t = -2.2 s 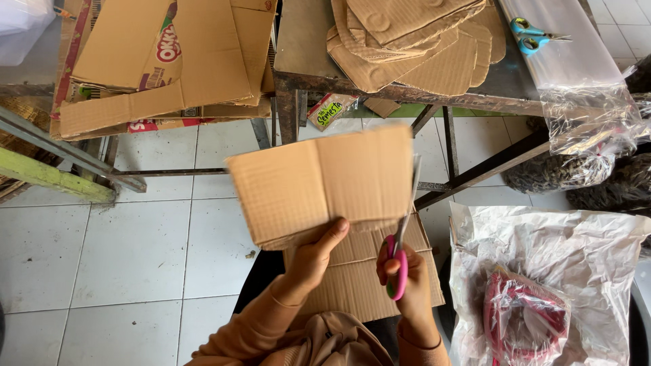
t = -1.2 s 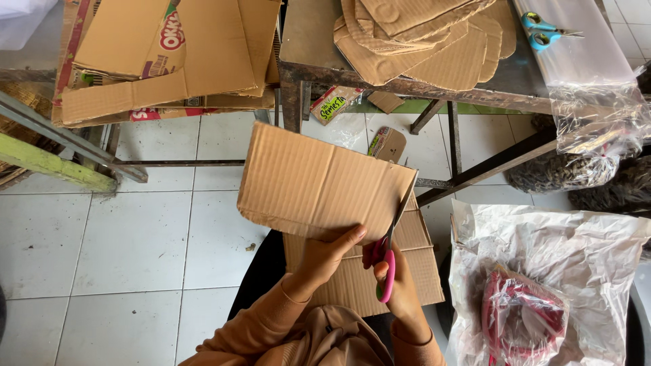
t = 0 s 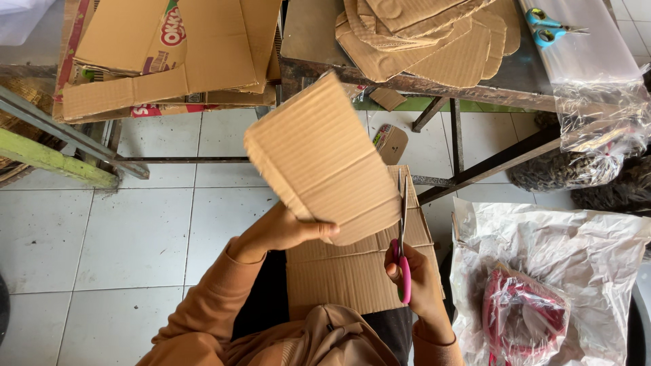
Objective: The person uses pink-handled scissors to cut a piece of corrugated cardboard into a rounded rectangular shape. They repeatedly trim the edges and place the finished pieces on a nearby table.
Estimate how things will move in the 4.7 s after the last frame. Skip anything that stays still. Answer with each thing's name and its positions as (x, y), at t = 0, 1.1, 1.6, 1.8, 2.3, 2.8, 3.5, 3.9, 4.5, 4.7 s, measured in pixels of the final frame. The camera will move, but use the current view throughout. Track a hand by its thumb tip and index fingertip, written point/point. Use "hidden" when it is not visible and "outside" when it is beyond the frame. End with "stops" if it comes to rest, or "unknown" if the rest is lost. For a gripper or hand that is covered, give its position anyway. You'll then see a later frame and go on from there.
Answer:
pink-handled scissors: (402, 242) (396, 237) (396, 235) (404, 231) (409, 227) (413, 225) (434, 212) (443, 215) (394, 223) (395, 225)
small corrugated cardboard piece: (325, 163) (328, 157) (334, 150) (332, 152) (362, 199) (362, 204) (340, 201) (353, 182) (328, 175) (325, 176)
left hand: (334, 226)/(336, 203) (330, 198)/(327, 204) (328, 191)/(319, 171) (315, 182)/(305, 166) (319, 191)/(311, 207) (325, 197)/(313, 207) (324, 182)/(302, 184) (349, 231)/(351, 200) (342, 212)/(343, 212) (342, 215)/(346, 217)
right hand: (388, 269)/(389, 267) (393, 272)/(374, 259) (392, 269)/(381, 259) (394, 259)/(383, 254) (397, 256)/(391, 241) (408, 262)/(391, 247) (406, 236)/(405, 225) (407, 211)/(415, 208) (388, 254)/(373, 239) (391, 251)/(377, 250)

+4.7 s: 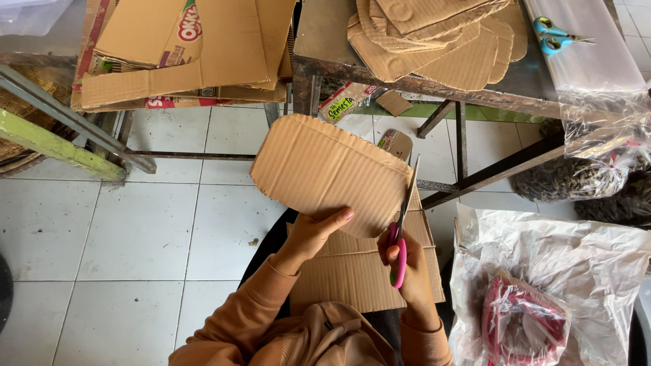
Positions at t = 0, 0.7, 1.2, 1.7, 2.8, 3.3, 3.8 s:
pink-handled scissors: (401, 224) (404, 230) (402, 237) (404, 238) (392, 236) (394, 232) (397, 236)
small corrugated cardboard piece: (333, 175) (337, 168) (333, 164) (338, 172) (352, 179) (355, 183) (361, 186)
left hand: (349, 213)/(352, 216) (340, 217)/(342, 185) (325, 216)/(335, 181) (326, 223)/(340, 194) (321, 175)/(314, 165) (328, 180)/(317, 167) (336, 185)/(324, 177)
right hand: (397, 249)/(382, 249) (393, 257)/(385, 247) (383, 257)/(394, 258) (382, 263)/(396, 260) (368, 254)/(376, 249) (373, 252)/(376, 252) (382, 248)/(380, 256)

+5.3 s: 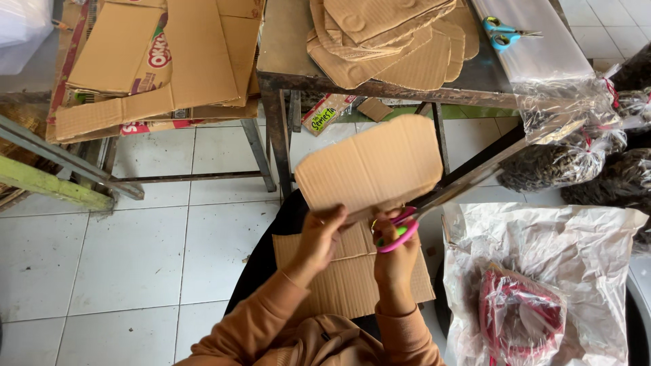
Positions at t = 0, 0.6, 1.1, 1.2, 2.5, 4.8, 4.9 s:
pink-handled scissors: (419, 211) (417, 201) (385, 216) (386, 218) (397, 218) (448, 272) (450, 276)
small corrugated cardboard piece: (369, 168) (333, 173) (321, 168) (323, 166) (336, 143) hidden hidden
large notched cardboard sheet: (354, 270) (354, 270) (354, 270) (354, 270) (354, 270) (354, 270) (359, 246)
left hand: (345, 212)/(346, 210) (362, 215)/(357, 198) (351, 204)/(347, 194) (350, 204)/(347, 195) (338, 203)/(342, 165) unknown
right hand: (386, 216)/(389, 219) (385, 211)/(387, 213) (371, 238)/(369, 234) (369, 243)/(373, 234) (382, 243)/(386, 241) (422, 271)/(446, 281) (419, 273)/(429, 282)

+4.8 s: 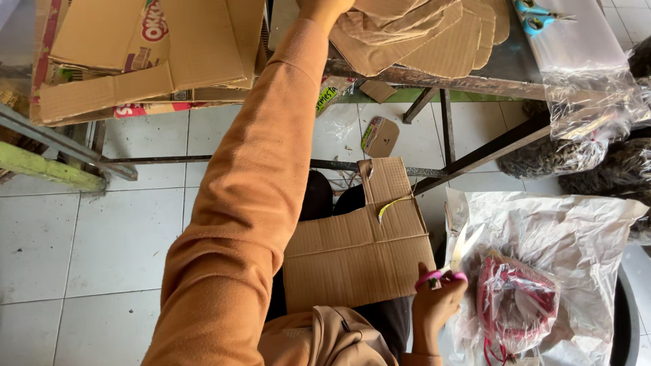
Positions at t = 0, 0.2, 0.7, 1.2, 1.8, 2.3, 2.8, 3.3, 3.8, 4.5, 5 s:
pink-handled scissors: (451, 267) (450, 269) (487, 196) (453, 199) (425, 255) (414, 248) (413, 244) (377, 236) (368, 228) (367, 227) (456, 285)
large notched cardboard sheet: (364, 249) (363, 243) (388, 227) (396, 223) (389, 189) (375, 190) (370, 190) (372, 185) (370, 183) (372, 182) (389, 162)
rounded cardboard template with folded edge: hidden hidden (373, 159) (358, 244) (369, 240) (378, 240) (384, 240) (371, 236) (363, 230) (362, 229) (381, 207)
right hand: (424, 266)/(447, 277) (419, 265)/(428, 274) (458, 205)/(458, 202) (430, 204)/(433, 209) (399, 263)/(415, 272) (386, 260)/(414, 258) (390, 260)/(417, 254) (375, 259)/(392, 241) (367, 251)/(385, 232) (367, 249)/(385, 231) (446, 291)/(429, 280)

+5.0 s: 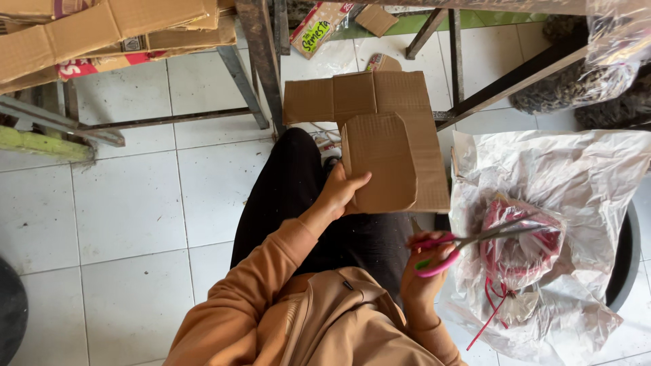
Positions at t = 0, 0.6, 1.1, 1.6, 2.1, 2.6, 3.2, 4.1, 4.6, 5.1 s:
pink-handled scissors: (460, 242) (422, 222) (417, 215) (427, 212) (419, 222) (416, 224) (413, 225) (405, 224) (383, 238) (345, 268)
large notched cardboard sheet: (384, 110) (431, 67) (420, 62) (417, 68) (404, 70) (403, 88) (409, 98) (403, 125) (382, 137) (336, 135)
rounded cardboard template with folded edge: (378, 163) (409, 132) (401, 132) (399, 137) (384, 142) (379, 161) (379, 177) (368, 203) (319, 217) (241, 239)
left hand: (370, 174)/(362, 162) (396, 151)/(388, 130) (389, 153)/(383, 133) (388, 160)/(378, 139) (375, 166)/(359, 138) (369, 183)/(352, 151) (361, 198)/(349, 161) (345, 221)/(339, 180) (290, 229)/(289, 181) (206, 246)/(229, 202)
right hand: (449, 249)/(431, 238) (413, 242)/(391, 231) (411, 230)/(393, 223) (424, 229)/(401, 225) (413, 236)/(404, 246) (406, 236)/(404, 251) (401, 237)/(396, 245) (397, 232)/(392, 248) (379, 257)/(367, 262) (382, 287)/(330, 303)

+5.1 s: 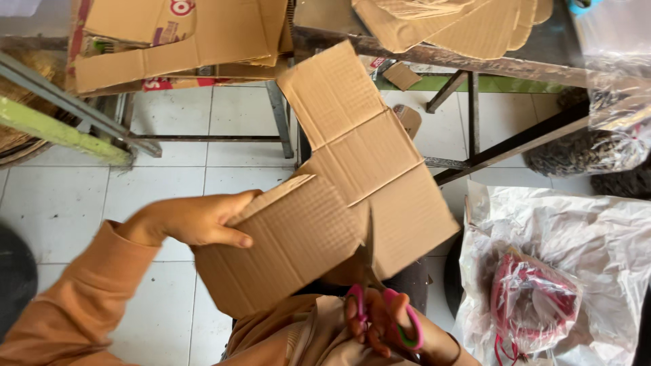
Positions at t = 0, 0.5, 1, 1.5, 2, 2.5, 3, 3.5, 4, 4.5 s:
pink-handled scissors: (372, 283) (357, 280) (396, 276) (393, 276) (396, 274) (394, 260) (388, 256) (418, 220) (463, 198) (534, 117)
large notched cardboard sheet: (374, 163) (382, 188) (442, 191) (425, 196) (420, 205) (411, 206) (398, 211) (392, 262) stops
rounded cardboard template with folded edge: (279, 245) (281, 231) (341, 215) (338, 229) (336, 241) (334, 240) (329, 247) (341, 233) (374, 204) (405, 144)
rough-edged cardboard cutout: hidden hidden hidden hidden hidden hidden hidden hidden (324, 163) (301, 165)
left hand: (250, 245)/(272, 211) (255, 224)/(284, 195) (323, 205)/(348, 190) (322, 218)/(346, 203) (321, 226)/(345, 212) (320, 230)/(344, 218) (314, 236)/(337, 224) (322, 222)/(349, 194) (309, 198)/(318, 184) (274, 168)/(280, 164)
right hand: (408, 301)/(353, 317) (378, 311)/(339, 311) (408, 290)/(379, 300) (397, 282)/(381, 297) (396, 275)/(383, 292) (398, 255)/(383, 281) (389, 249)/(380, 278) (390, 245)/(395, 232) (426, 212)/(430, 209) (479, 136)/(498, 134)

